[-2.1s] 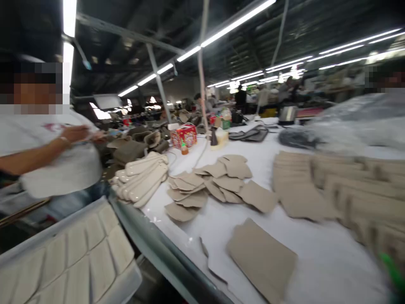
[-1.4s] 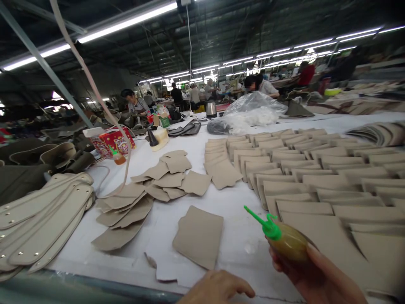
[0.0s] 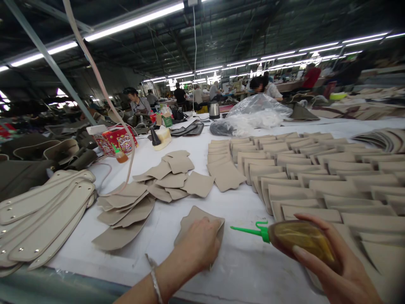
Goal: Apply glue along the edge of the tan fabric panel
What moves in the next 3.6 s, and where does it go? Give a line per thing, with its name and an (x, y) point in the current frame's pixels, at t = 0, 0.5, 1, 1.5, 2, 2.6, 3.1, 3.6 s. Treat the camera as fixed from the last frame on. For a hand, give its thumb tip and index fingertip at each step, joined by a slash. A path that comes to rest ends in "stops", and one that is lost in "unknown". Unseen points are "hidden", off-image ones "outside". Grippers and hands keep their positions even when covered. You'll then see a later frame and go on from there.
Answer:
glue bottle with green nozzle: (283, 236) (266, 232) (263, 229) (266, 231) (264, 238) (263, 259) (265, 252) (267, 250)
left hand: (212, 238)/(219, 232) (212, 236)/(221, 234) (213, 237)/(218, 238) (214, 238)/(219, 239) (215, 241)/(223, 229) (216, 240)/(221, 224) stops

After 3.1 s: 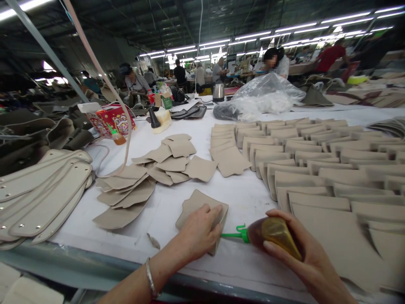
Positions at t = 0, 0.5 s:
right hand: (265, 240)/(266, 219) (269, 233)/(271, 212)

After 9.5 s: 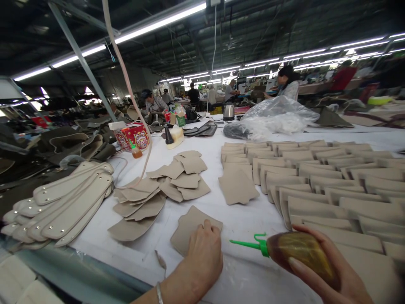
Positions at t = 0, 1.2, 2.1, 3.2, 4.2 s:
glue bottle with green nozzle: hidden (259, 232) (259, 245) (260, 243) (262, 250)
left hand: (213, 249)/(216, 237) (209, 236)/(220, 232) (210, 237)/(220, 226) stops

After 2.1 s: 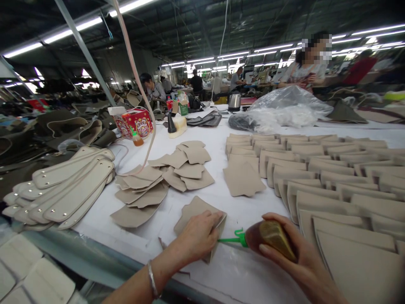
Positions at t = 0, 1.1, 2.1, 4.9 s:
tan fabric panel: (200, 224) (200, 225) (200, 224) (251, 188)
left hand: (215, 228)/(226, 217) (214, 228)/(225, 215) (214, 227)/(226, 215) (133, 228)/(142, 217)
right hand: (263, 242)/(264, 220) (264, 242)/(268, 221) (270, 239)/(268, 220) unknown

